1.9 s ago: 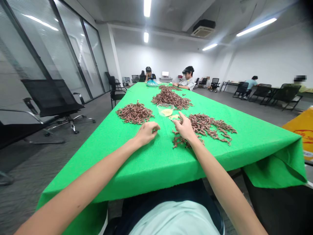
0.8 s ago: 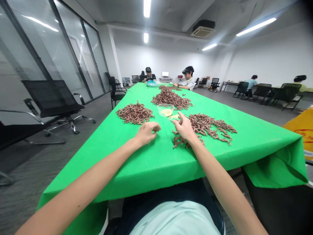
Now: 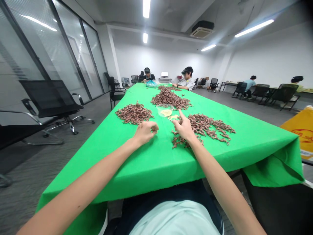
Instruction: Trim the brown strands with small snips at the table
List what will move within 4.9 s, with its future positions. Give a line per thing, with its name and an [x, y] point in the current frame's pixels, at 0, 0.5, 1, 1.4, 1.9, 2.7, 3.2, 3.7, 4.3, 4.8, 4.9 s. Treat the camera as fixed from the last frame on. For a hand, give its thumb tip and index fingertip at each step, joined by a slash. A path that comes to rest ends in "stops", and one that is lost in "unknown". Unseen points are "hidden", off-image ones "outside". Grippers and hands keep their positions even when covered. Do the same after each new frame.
twisted brown strand: [153, 131] [152, 130] [151, 129] hidden hidden [160, 136] [162, 138] [162, 134] [163, 125] stops
left hand: [156, 132]/[157, 132] [155, 132]/[156, 130] [156, 131]/[155, 129] [158, 130]/[155, 129] [159, 132]/[157, 130] [166, 143]/[162, 139] [162, 141]/[163, 136] [166, 132]/[164, 131] [162, 128]/[163, 124] stops
right hand: [173, 121]/[180, 110] [173, 121]/[181, 110] [173, 121]/[181, 110] [173, 121]/[180, 110] [173, 121]/[176, 113] [172, 122]/[172, 123] [172, 123]/[173, 127] [173, 120]/[175, 128] [171, 124]/[171, 127] stops

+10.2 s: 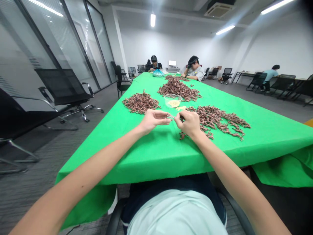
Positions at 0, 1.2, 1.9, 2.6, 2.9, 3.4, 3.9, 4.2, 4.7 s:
twisted brown strand: [170, 116] [168, 119] [167, 117] [162, 119] [164, 122] [165, 128] [164, 128] [165, 128] [166, 125]
left hand: [171, 123]/[171, 115] [171, 126]/[171, 120] [171, 121]/[169, 118] [162, 117]/[163, 118] [165, 121]/[165, 119] [167, 127]/[167, 124] [160, 129]/[165, 126] [164, 129]/[166, 126] [166, 123]/[167, 124]
right hand: [178, 115]/[179, 121] [176, 117]/[178, 123] [178, 115]/[179, 121] [175, 114]/[174, 121] [175, 117]/[174, 123] [176, 118]/[175, 123] [174, 120]/[176, 125] stops

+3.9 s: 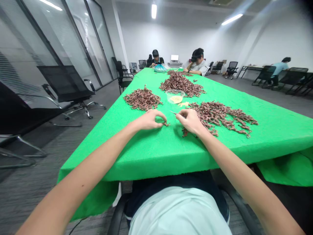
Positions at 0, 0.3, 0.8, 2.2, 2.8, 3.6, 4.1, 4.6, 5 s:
twisted brown strand: [166, 124] [167, 124] [169, 121] [168, 110] [169, 113] [169, 117] [168, 119] [168, 115] [168, 115]
left hand: [163, 125]/[167, 122] [166, 125]/[168, 123] [168, 119]/[169, 120] [169, 108]/[168, 108] [170, 111]/[172, 111] [171, 116]/[172, 114] [170, 121]/[170, 117] [169, 112]/[171, 115] [170, 113]/[171, 116]
right hand: [176, 116]/[178, 121] [177, 116]/[179, 121] [175, 115]/[178, 120] [179, 111]/[181, 117] [179, 111]/[183, 120] [178, 113]/[185, 123] [176, 116]/[180, 127] [178, 112]/[179, 114] [178, 113]/[180, 115]

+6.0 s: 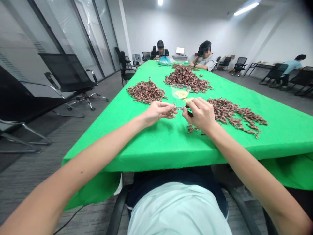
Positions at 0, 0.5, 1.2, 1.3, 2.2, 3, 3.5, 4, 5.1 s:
left hand: [175, 107]/[176, 110] [176, 108]/[176, 111] [173, 106]/[174, 109] [174, 106]/[174, 109] [175, 107]/[175, 111] [174, 105]/[175, 107] [173, 105]/[174, 108] [174, 106]/[175, 110] [172, 102]/[173, 106]

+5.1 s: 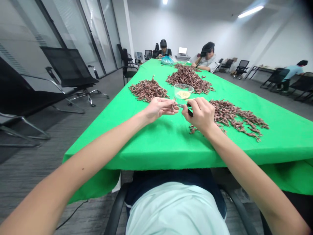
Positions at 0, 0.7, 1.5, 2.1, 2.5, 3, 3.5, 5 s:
left hand: [176, 101]/[177, 105] [178, 102]/[177, 107] [180, 105]/[180, 107] stops
right hand: [184, 107]/[186, 108] [184, 108]/[187, 110] [190, 105]/[192, 113] [187, 108]/[189, 109] [186, 108]/[188, 110] [187, 108]/[190, 111] [185, 109]/[185, 118] [186, 108]/[188, 111]

